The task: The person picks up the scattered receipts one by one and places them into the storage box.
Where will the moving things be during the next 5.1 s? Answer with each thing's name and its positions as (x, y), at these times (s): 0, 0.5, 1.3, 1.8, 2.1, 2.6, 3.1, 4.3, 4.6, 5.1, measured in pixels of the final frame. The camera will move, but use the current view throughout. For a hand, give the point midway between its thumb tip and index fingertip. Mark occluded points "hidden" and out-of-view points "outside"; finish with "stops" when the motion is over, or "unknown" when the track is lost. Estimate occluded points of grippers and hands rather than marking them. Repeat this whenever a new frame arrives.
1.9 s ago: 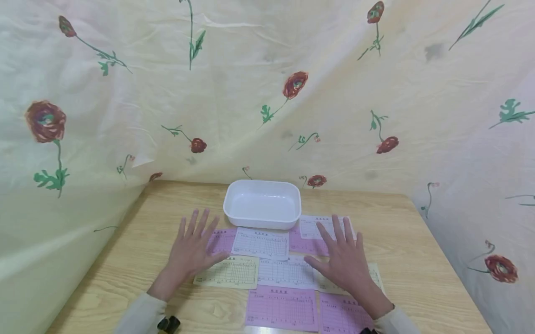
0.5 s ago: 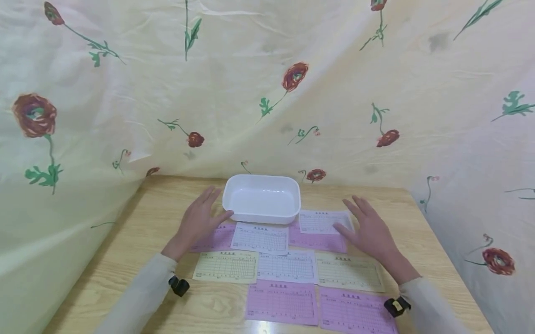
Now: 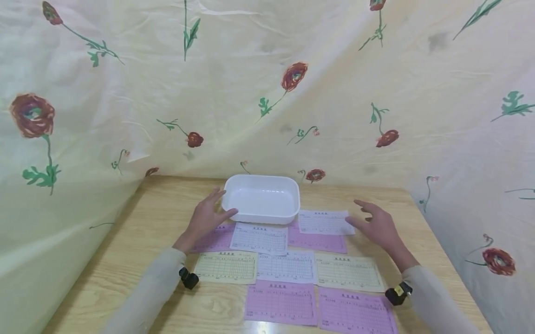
white paper receipt: (325, 223) (325, 223) (325, 221) (324, 219) (327, 216) (333, 206) (330, 184) (270, 182) (260, 187) (255, 194)
right hand: (359, 209) (359, 213) (357, 219) (359, 216) (362, 212) (369, 202) (368, 182) (302, 179) (291, 183) (283, 189)

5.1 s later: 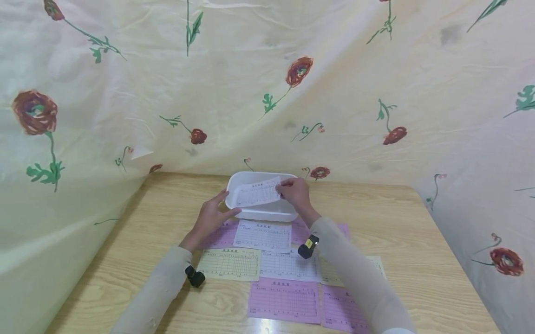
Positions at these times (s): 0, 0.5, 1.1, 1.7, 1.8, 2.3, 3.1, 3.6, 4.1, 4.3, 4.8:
pink paper receipt: (302, 233) (302, 233) (302, 233) (302, 233) (302, 233) (302, 233) (320, 236) (320, 237) (327, 234) (329, 234) (332, 229)
right hand: (287, 187) (287, 188) (309, 177) (340, 198) (343, 204) (355, 219) (355, 230) (356, 230) (362, 220) (364, 220) (370, 212)

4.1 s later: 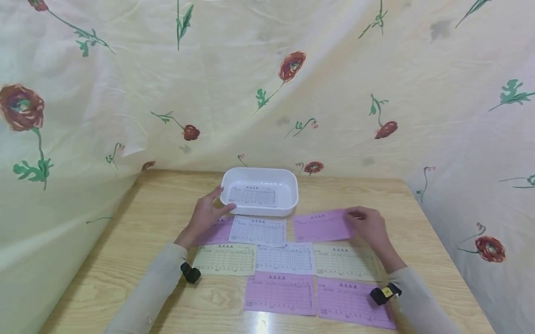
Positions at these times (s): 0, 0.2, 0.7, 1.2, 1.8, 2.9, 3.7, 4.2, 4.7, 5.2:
pink paper receipt: (323, 225) (325, 225) (329, 217) (336, 203) (321, 180) (277, 174) (259, 189) (254, 193) stops
right hand: (355, 214) (357, 213) (362, 206) (362, 190) (348, 169) (298, 163) (284, 178) (280, 181) (294, 171) (331, 184)

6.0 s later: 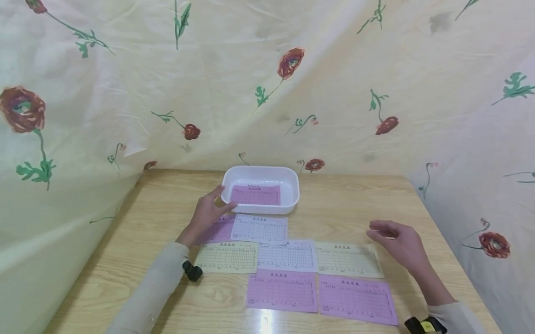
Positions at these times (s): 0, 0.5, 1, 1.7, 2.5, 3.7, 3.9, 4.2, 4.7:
yellow paper receipt: (348, 260) (348, 260) (348, 260) (348, 258) (356, 248) (331, 201) (323, 194) (305, 185) (280, 177)
right hand: (377, 227) (382, 243) (380, 247) (381, 254) (391, 241) (370, 196) (359, 188) (341, 179) (312, 171)

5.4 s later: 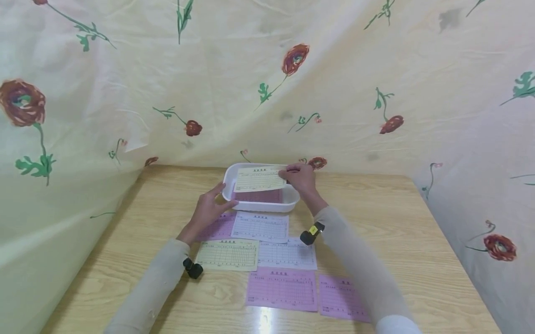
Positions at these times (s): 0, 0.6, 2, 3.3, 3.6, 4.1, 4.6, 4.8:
yellow paper receipt: (260, 178) (255, 186) (254, 193) stops
right hand: (291, 172) (282, 176) (304, 193) (296, 224) (295, 225) (295, 225) (298, 220) (302, 220)

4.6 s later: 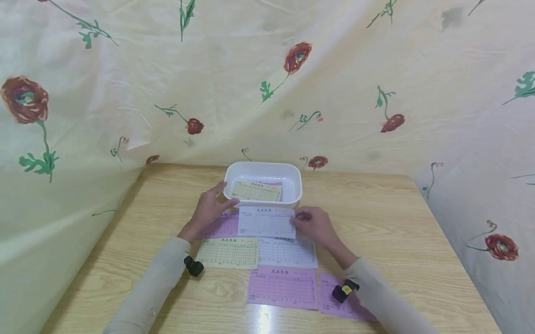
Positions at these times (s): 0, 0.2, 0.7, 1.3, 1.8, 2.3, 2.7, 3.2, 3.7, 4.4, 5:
white paper receipt: (267, 223) (269, 220) (274, 218) (272, 191) (270, 173) (261, 177) (256, 182) (254, 187) stops
right hand: (300, 219) (303, 218) (309, 212) (310, 188) (306, 173) (294, 173) (288, 177) (285, 177) (298, 168) (323, 191) (327, 224)

